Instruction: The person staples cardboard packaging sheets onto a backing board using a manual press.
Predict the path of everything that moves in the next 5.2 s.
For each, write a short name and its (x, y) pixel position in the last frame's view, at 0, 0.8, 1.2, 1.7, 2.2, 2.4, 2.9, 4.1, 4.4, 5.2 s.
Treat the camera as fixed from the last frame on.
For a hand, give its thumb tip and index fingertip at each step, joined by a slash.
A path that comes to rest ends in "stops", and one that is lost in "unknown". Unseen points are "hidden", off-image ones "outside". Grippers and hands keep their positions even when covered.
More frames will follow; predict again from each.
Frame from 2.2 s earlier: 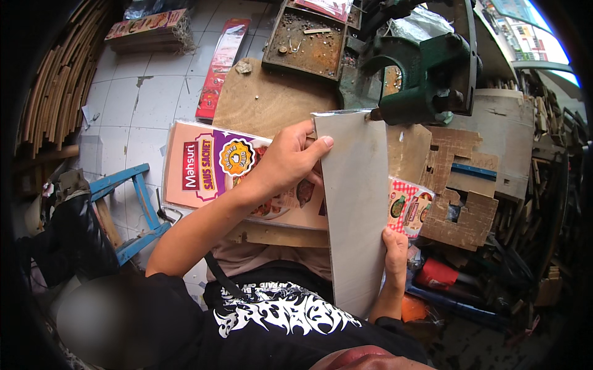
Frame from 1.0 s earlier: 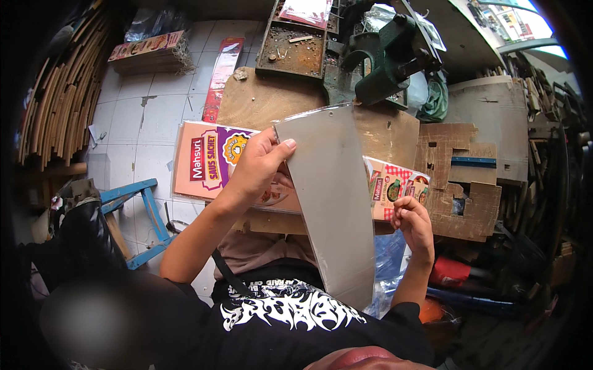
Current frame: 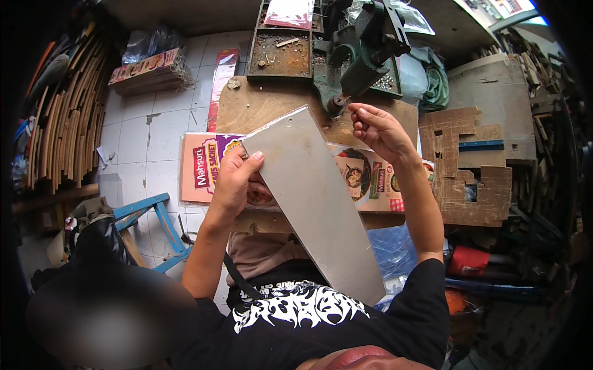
Mahsuri printed card with grey back: (318, 203) (315, 204) (316, 204) (315, 206) (314, 207) (314, 207) (320, 207) (368, 180) (368, 180) (363, 172)
left hand: (260, 153)/(267, 151) (262, 153)/(269, 149) (261, 152)/(268, 148) (261, 153)/(268, 149) (262, 153)/(269, 148) (262, 153)/(269, 148) (262, 153)/(267, 153) (334, 120)/(339, 125) stops
right hand: (362, 109)/(350, 107) (359, 101)/(354, 98) (363, 102)/(356, 98) (362, 96)/(353, 99) (351, 96)/(351, 101) (346, 98)/(346, 98) (371, 128)/(365, 125) (398, 165)/(394, 185) (399, 167)/(398, 187) unknown

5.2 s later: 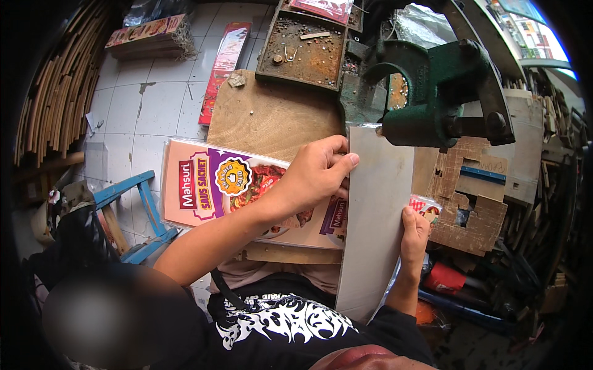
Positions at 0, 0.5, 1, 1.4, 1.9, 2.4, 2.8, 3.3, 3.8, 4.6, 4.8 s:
Mahsuri printed card with grey back: (375, 220) (374, 231) (315, 270) (257, 317) (262, 332) (257, 298) (309, 248) (314, 200) (312, 203) (316, 184) (317, 168)
stack of eyeleted Mahsuri cards: (308, 213) (308, 213) (308, 213) (308, 213) (308, 213) (308, 213) (308, 213) (308, 213) (308, 222) (316, 194) (317, 176)
left hand: (357, 157)/(360, 161) (358, 156)/(359, 157) (289, 183)/(308, 191) (191, 233)/(211, 245) (227, 244)/(230, 257) (119, 242)/(127, 244) (106, 198)/(130, 152) (167, 157)/(166, 141) (175, 172)/(175, 159) (174, 142)/(165, 144) (190, 129)/(174, 132)

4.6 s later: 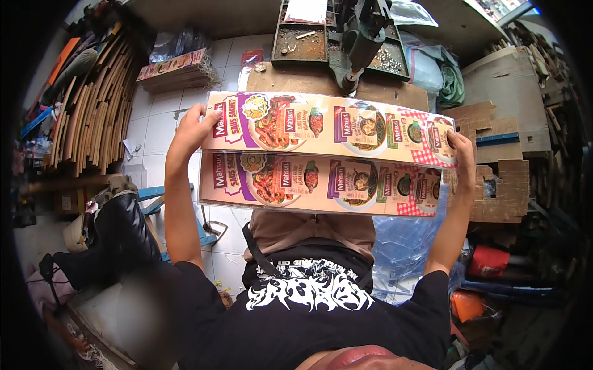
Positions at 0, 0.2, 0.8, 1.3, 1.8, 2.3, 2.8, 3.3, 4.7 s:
left hand: (219, 112)/(211, 119) (230, 109)/(217, 116) (210, 141)/(202, 135) (214, 162)/(215, 159) (213, 159)/(200, 153) (215, 157)/(201, 147) (215, 162)/(201, 151) (221, 159)/(204, 148) (209, 165)/(200, 158)
right hand: (450, 133)/(442, 135) (438, 127)/(431, 132) (454, 154)/(450, 162) (436, 183)/(427, 189) (464, 184)/(455, 186) (388, 67)/(391, 66) (375, 56)/(376, 56) (361, 76)/(360, 78) (434, 190)/(443, 190)

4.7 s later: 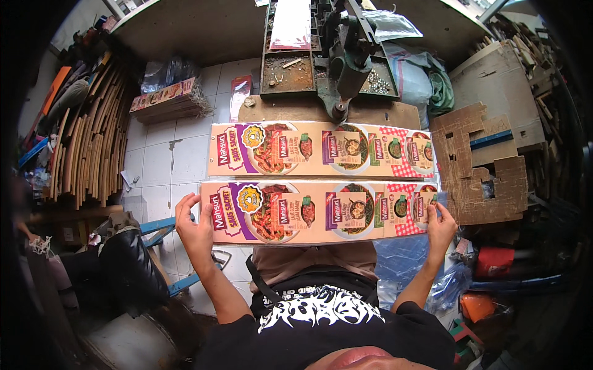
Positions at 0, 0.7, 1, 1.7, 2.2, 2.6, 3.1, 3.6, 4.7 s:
Mahsuri printed card with grey back: (320, 213) (321, 223) (319, 203) (366, 204) (361, 182) (358, 178) (359, 176) (359, 176) (362, 189)
left hand: (207, 204)/(198, 197) (168, 245)/(161, 196) (209, 196)/(196, 179) (326, 146)/(329, 132) (318, 143)/(324, 141) (321, 143)/(326, 140) (321, 140)/(328, 140) (322, 140)/(329, 140) (320, 146)/(332, 145)
right hand: (431, 206)/(440, 204) (491, 238)/(474, 241) (476, 226)/(466, 232) (413, 208)/(398, 225) (403, 192)/(404, 210) (403, 192)/(407, 210) (404, 189)/(407, 209) (404, 188)/(409, 209) (408, 206)/(412, 224)

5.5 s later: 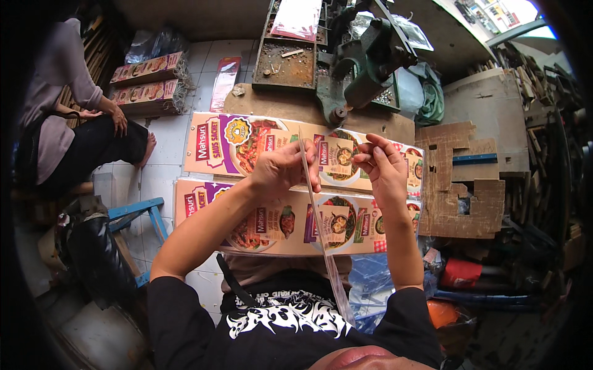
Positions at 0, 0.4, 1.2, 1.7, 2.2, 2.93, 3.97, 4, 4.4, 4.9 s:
Mahsuri printed card with grey back: (319, 222) (321, 222) (332, 211) (356, 207) (363, 202) (365, 200) (365, 203) (365, 204) (353, 217) (304, 254)
left hand: (298, 148)/(308, 159) (299, 148)/(308, 159) (302, 146)/(312, 152) (319, 149)/(324, 144) (328, 142)/(332, 138) unknown
right hand: (377, 147)/(368, 137) (347, 119)/(346, 113) (353, 132)/(359, 112) (376, 216)/(388, 189) (385, 205)/(394, 180) (387, 205)/(396, 180) (387, 207)/(393, 186) (387, 209)/(393, 189) (376, 289)/(371, 251) (361, 275)/(356, 262)

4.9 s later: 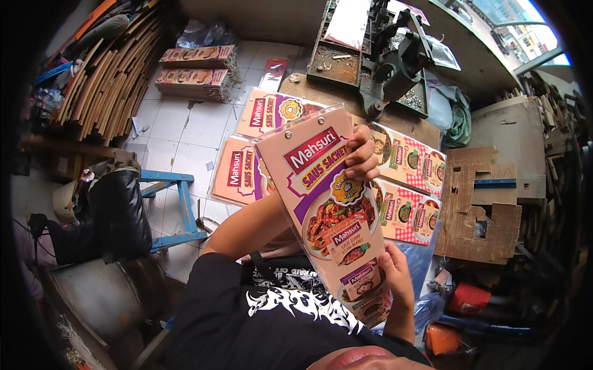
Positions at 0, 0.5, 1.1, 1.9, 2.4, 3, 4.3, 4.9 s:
Mahsuri printed card with grey back: (334, 217) (352, 225) (336, 226) (339, 146) stops
left hand: (341, 125)/(347, 147) (270, 135)/(314, 147) (191, 188)/(206, 172) (243, 122)/(231, 116) (236, 122)/(232, 123) (237, 120)/(235, 129) (246, 120)/(233, 136) (245, 119)/(233, 133)
right hand: (380, 254)/(376, 244) (405, 254)/(406, 251) (453, 226)/(469, 221) (430, 177)/(441, 176) (440, 183)/(438, 190) (439, 185)/(434, 190) (441, 183)/(439, 186) (441, 182)/(439, 186)

